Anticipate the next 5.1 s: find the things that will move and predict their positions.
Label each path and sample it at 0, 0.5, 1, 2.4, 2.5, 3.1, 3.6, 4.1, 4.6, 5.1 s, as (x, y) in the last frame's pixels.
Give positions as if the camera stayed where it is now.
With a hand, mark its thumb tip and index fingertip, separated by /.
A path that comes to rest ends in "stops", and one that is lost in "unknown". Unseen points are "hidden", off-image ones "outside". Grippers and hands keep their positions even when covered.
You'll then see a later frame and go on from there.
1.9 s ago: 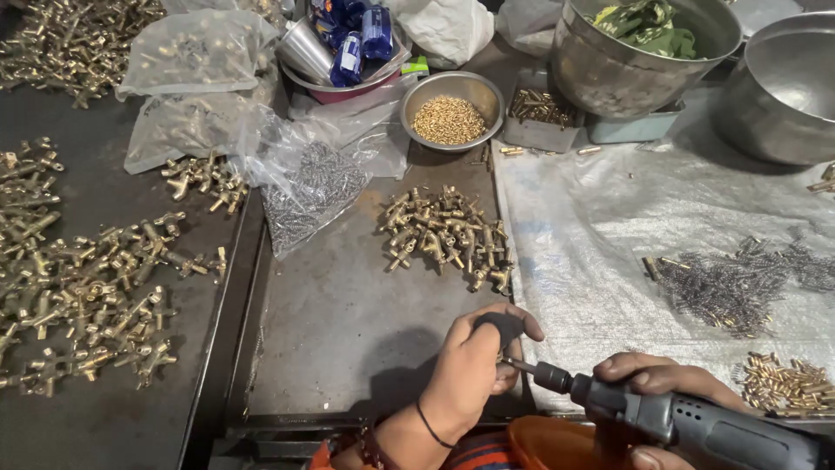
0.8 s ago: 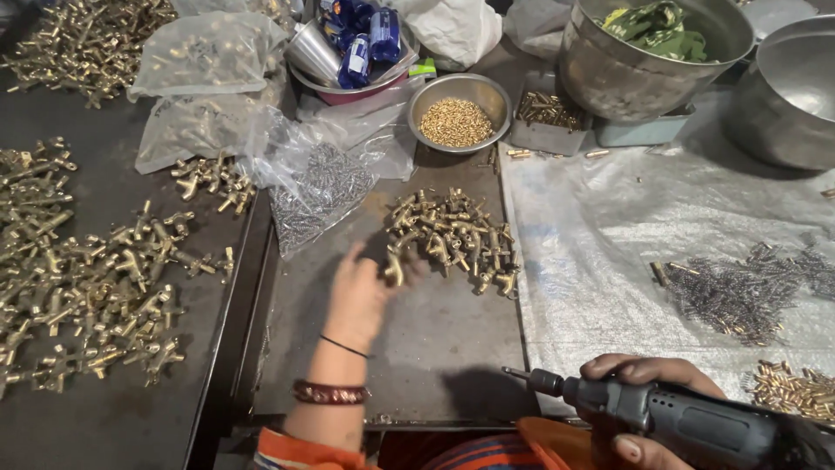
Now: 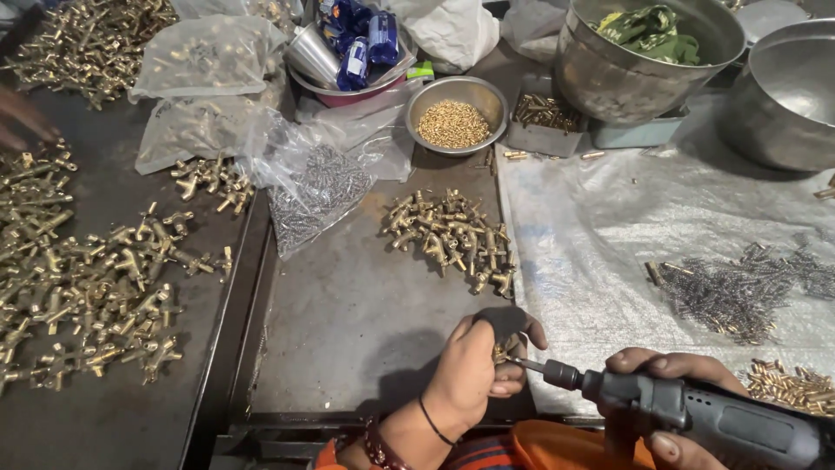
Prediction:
brass valve body: (504, 352) (504, 360) (442, 312) (128, 262) stops
brass valve body: hidden hidden hidden (501, 355) (505, 356) (512, 363) (510, 371) (501, 357) (507, 365) (505, 357)
left hand: (510, 311)/(535, 344) (515, 330)/(539, 344) (438, 292)/(459, 289) (513, 322)/(525, 351) (516, 324)/(530, 355) (509, 327)/(534, 344) (511, 336)/(538, 351) (507, 309)/(535, 343) (513, 325)/(540, 338) (498, 329)/(530, 325)
right hand: (654, 432)/(656, 366) (641, 436)/(649, 380) (631, 436)/(635, 371) (633, 437)/(643, 373) (633, 440)/(644, 373) (627, 462)/(650, 403) (665, 446)/(639, 409) (714, 451)/(662, 406) (719, 443)/(657, 409) (636, 456)/(644, 389)

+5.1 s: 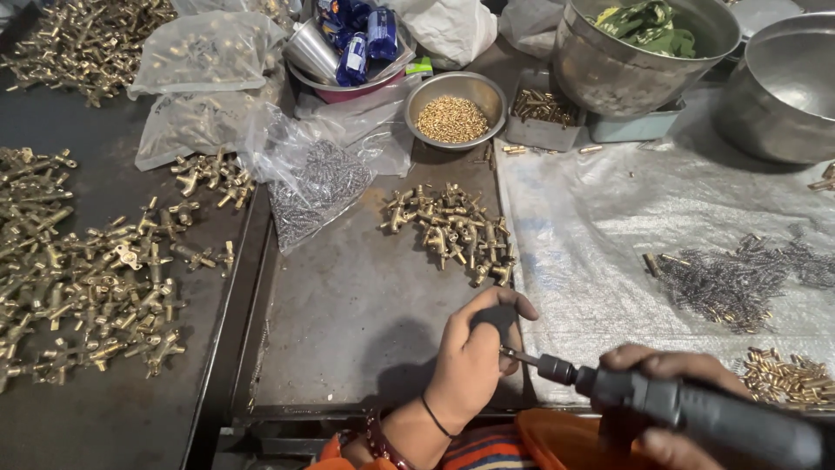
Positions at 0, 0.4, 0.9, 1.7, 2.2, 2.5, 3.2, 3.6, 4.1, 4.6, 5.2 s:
brass valve body: (504, 350) (512, 353) (492, 343) (498, 353) (506, 363) (506, 375) (488, 359) (112, 193) hidden hidden hidden
brass valve body: hidden hidden hidden hidden hidden hidden hidden hidden (378, 212) (486, 316) (512, 339)
left hand: (497, 323)/(529, 318) (498, 338)/(534, 315) (465, 274)/(542, 311) (508, 311)/(544, 320) (518, 329)/(551, 345) (525, 347)/(554, 370) (507, 318)/(526, 341) (283, 209)/(318, 187) (382, 225)/(375, 206) (492, 290)/(503, 289) (517, 289)/(539, 336)
right hand: (633, 447)/(641, 381) (663, 396)/(654, 345) (667, 418)/(657, 358) (642, 428)/(648, 366) (652, 467)/(622, 441) outside/(593, 456) (617, 466)/(609, 459) (613, 459)/(593, 441) (600, 448)/(587, 434) (651, 443)/(624, 412) (683, 448)/(642, 415)

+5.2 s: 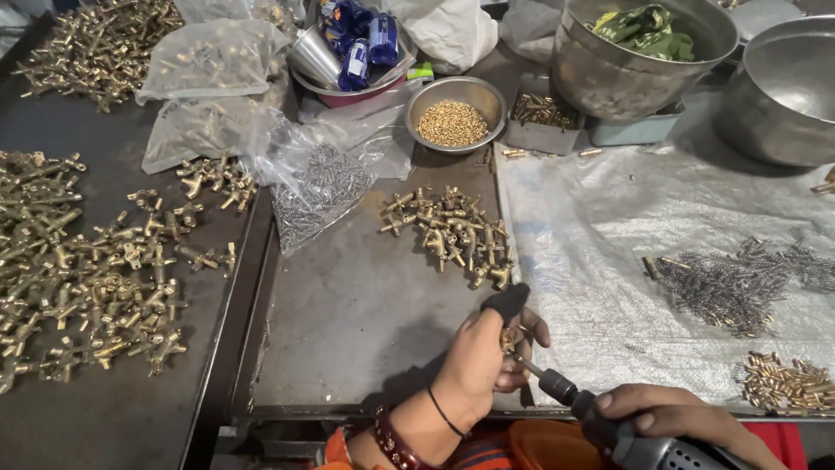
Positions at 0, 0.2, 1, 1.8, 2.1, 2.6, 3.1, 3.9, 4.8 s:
brass valve body: (510, 343) (515, 353) (508, 352) (168, 206) hidden hidden hidden hidden hidden
brass valve body: (393, 225) (393, 225) (393, 225) (393, 225) (383, 229) (415, 265) (502, 338) (508, 353) (510, 356)
left hand: (515, 294)/(537, 341) (529, 319)/(551, 347) (500, 326)/(534, 320) (307, 213)/(327, 185) (379, 243)/(368, 226) (405, 257)/(415, 256) (509, 305)/(527, 338) (509, 318)/(535, 330) (510, 321)/(538, 336)
right hand: (683, 453)/(642, 419) (687, 450)/(648, 418) (668, 408)/(658, 344) (632, 407)/(631, 350) (611, 412)/(613, 360) (609, 410)/(614, 356) (617, 414)/(632, 359) (609, 447)/(627, 392) (631, 454)/(616, 435)

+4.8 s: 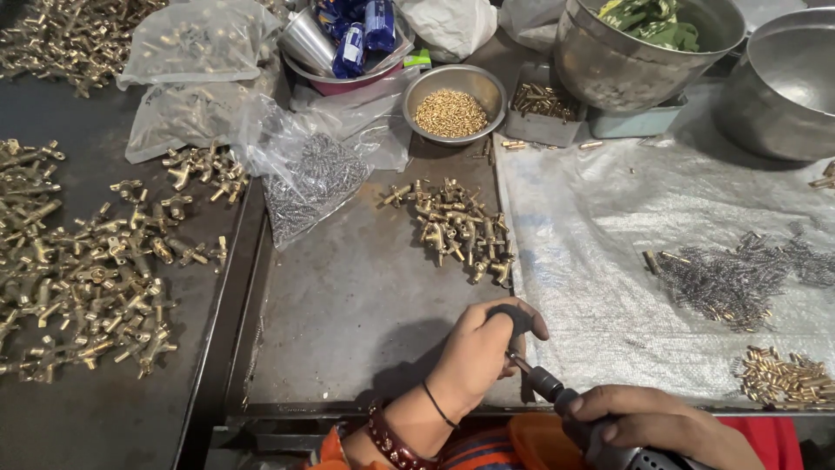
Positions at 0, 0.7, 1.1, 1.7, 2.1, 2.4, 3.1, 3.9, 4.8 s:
brass valve body: (510, 354) (509, 359) (165, 196) hidden hidden hidden hidden hidden hidden
brass valve body: (395, 196) (395, 196) (395, 196) (375, 200) (493, 327) (506, 337) (506, 342) (510, 347) (176, 255)
left hand: (512, 319)/(540, 335) (524, 316)/(543, 341) (229, 225)/(279, 181) (373, 217)/(370, 199) (492, 306)/(502, 299) (508, 303)/(532, 331) (504, 308)/(531, 318) (507, 316)/(533, 320) (428, 273)/(447, 241)
right hand: (634, 456)/(619, 436) (645, 449)/(617, 426) (662, 451)/(609, 420) (646, 447)/(597, 420) (617, 446)/(621, 389) (605, 444)/(626, 384) (629, 438)/(642, 373) (646, 417)/(645, 357) (606, 422)/(616, 366)

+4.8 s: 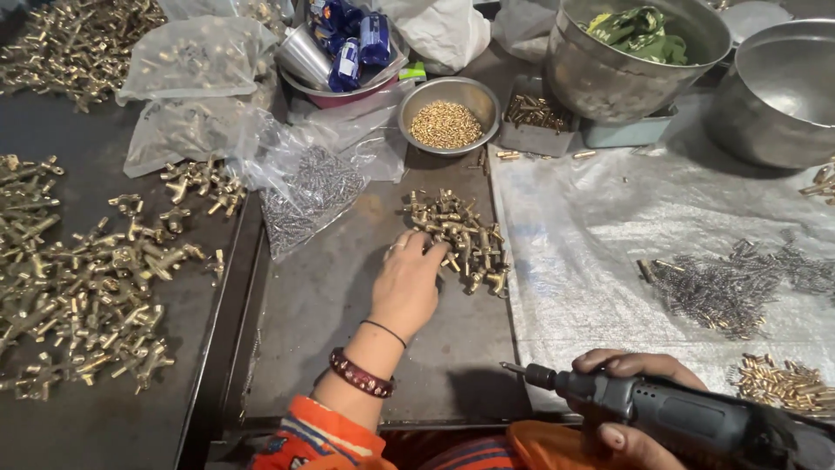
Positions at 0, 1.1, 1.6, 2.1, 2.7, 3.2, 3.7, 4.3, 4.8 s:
brass valve body: (428, 245) (502, 340) (500, 339) (507, 351) (506, 348) (162, 218) hidden hidden hidden
brass valve body: hidden hidden hidden hidden hidden hidden (409, 243) (502, 346) (491, 342)
left hand: (425, 280)/(444, 248) (507, 305)/(525, 336) (507, 306)/(530, 331) (518, 329)/(539, 345) (519, 324)/(537, 342) (264, 237)/(312, 200) (398, 257)/(391, 239) (508, 315)/(529, 336) (498, 292)/(529, 332)
right hand: (605, 427)/(614, 371) (607, 421)/(625, 368) (592, 434)/(611, 382) (612, 461)/(586, 439) (608, 458)/(580, 431) (597, 442)/(578, 420) (593, 441)/(578, 417) (600, 432)/(617, 376) (628, 426)/(636, 363)

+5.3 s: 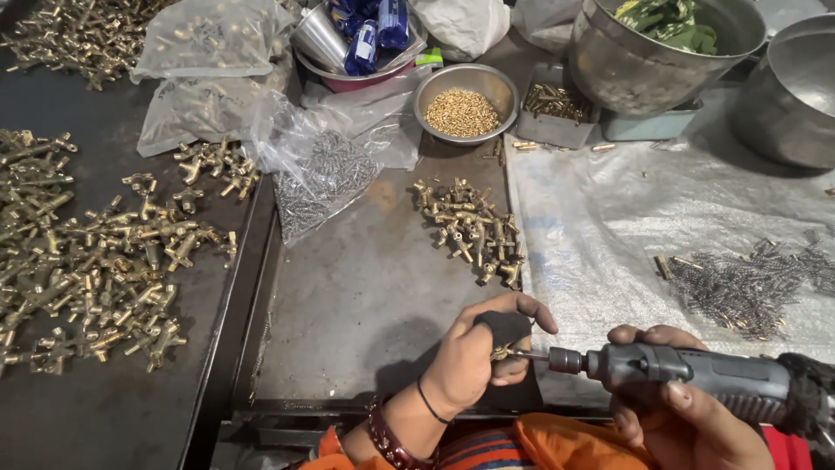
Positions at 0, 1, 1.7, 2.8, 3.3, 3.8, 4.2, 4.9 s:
brass valve body: hidden hidden (450, 225) (494, 336) (508, 343) (507, 345) (509, 348) hidden
left hand: (523, 333)/(545, 329) (523, 328)/(551, 335) (442, 236)/(449, 207) (501, 309)/(511, 322) (508, 315)/(528, 338) (504, 313)/(527, 327) (507, 317)/(529, 329) (439, 283)/(426, 265)
right hand: (677, 396)/(652, 338) (665, 409)/(648, 346) (615, 416)/(614, 361) (631, 417)/(653, 363) (626, 423)/(637, 364) (616, 430)/(634, 369) (609, 430)/(619, 378) (601, 410)/(609, 362)

